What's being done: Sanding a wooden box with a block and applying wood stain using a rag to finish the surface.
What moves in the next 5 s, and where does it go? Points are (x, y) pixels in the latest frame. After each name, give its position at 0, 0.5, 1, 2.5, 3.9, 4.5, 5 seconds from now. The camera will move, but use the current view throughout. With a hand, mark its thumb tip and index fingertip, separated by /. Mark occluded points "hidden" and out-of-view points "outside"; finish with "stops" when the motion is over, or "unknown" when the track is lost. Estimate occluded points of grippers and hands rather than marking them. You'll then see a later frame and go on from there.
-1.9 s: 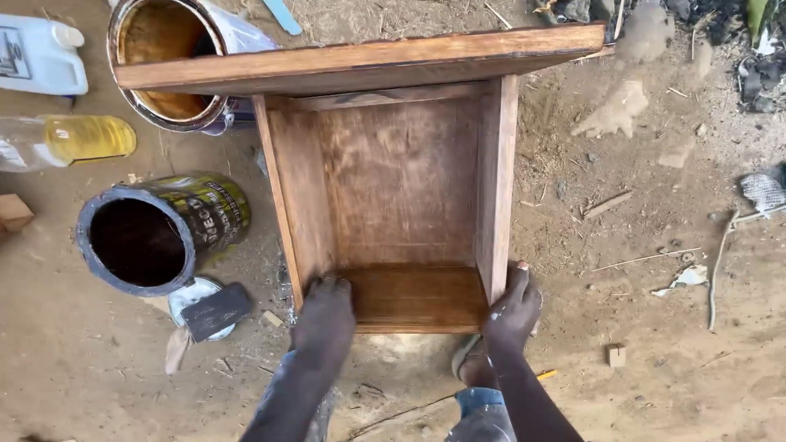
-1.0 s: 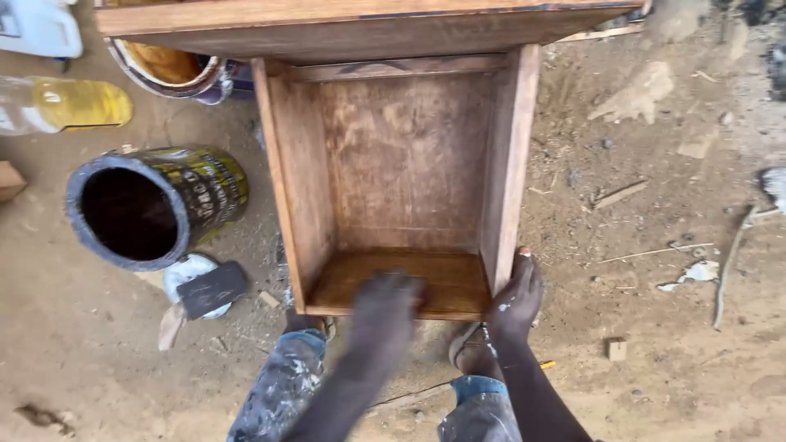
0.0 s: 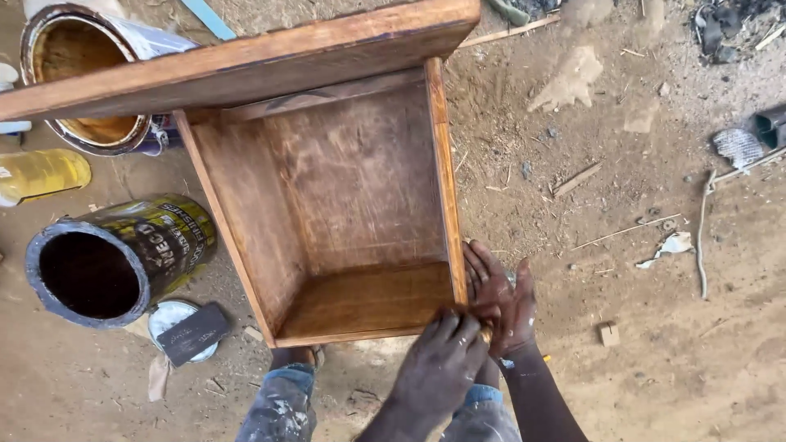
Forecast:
brown stain-soaked rag: (484, 322) (463, 60) hidden hidden hidden hidden hidden
left hand: (473, 346)/(489, 323) (465, 108)/(481, 107) (463, 168)/(463, 179) (487, 275)/(477, 274) (458, 193)/(460, 189) (469, 252)/(471, 252) (481, 276)/(476, 271)
right hand: (530, 262)/(473, 243) (515, 325)/(504, 304) (506, 314)/(494, 291) (513, 320)/(507, 299) (518, 319)/(508, 296) (510, 319)/(495, 298) (446, 304)/(443, 288)

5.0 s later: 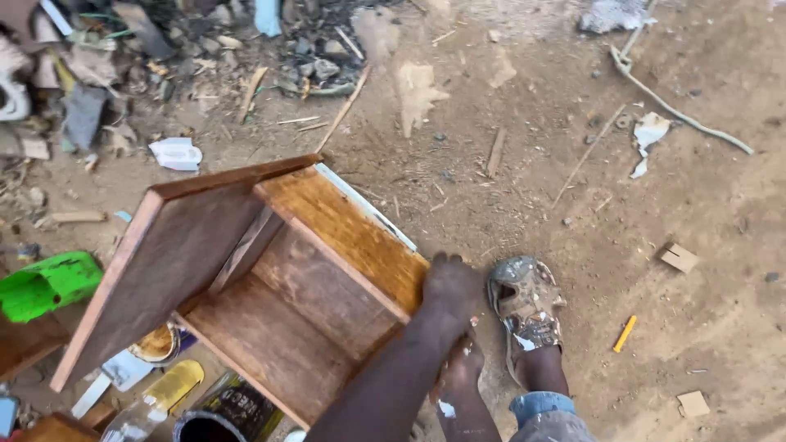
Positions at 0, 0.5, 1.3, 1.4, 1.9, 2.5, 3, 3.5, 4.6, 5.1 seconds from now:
brown stain-soaked rag: hidden hidden (295, 294) (288, 247) (390, 295) (346, 235) (328, 228) (309, 221) (395, 248) (421, 273)
left hand: (451, 292)/(448, 289) (343, 212)/(345, 208) (301, 296)/(286, 278) (295, 246)/(279, 236) (386, 290)/(389, 272) (344, 236)/(354, 238) (316, 215)/(311, 202) (302, 226)/(297, 213) (398, 259)/(406, 252) (421, 285)/(429, 281)
right hand: (463, 326)/(450, 313) (488, 300)/(471, 294) (365, 228)/(371, 226) (342, 199)/(347, 203) (366, 183)/(371, 184) (395, 180)/(394, 173) (368, 184)/(374, 187) (356, 194)/(356, 204) (387, 180)/(404, 167) (384, 186)/(400, 171)

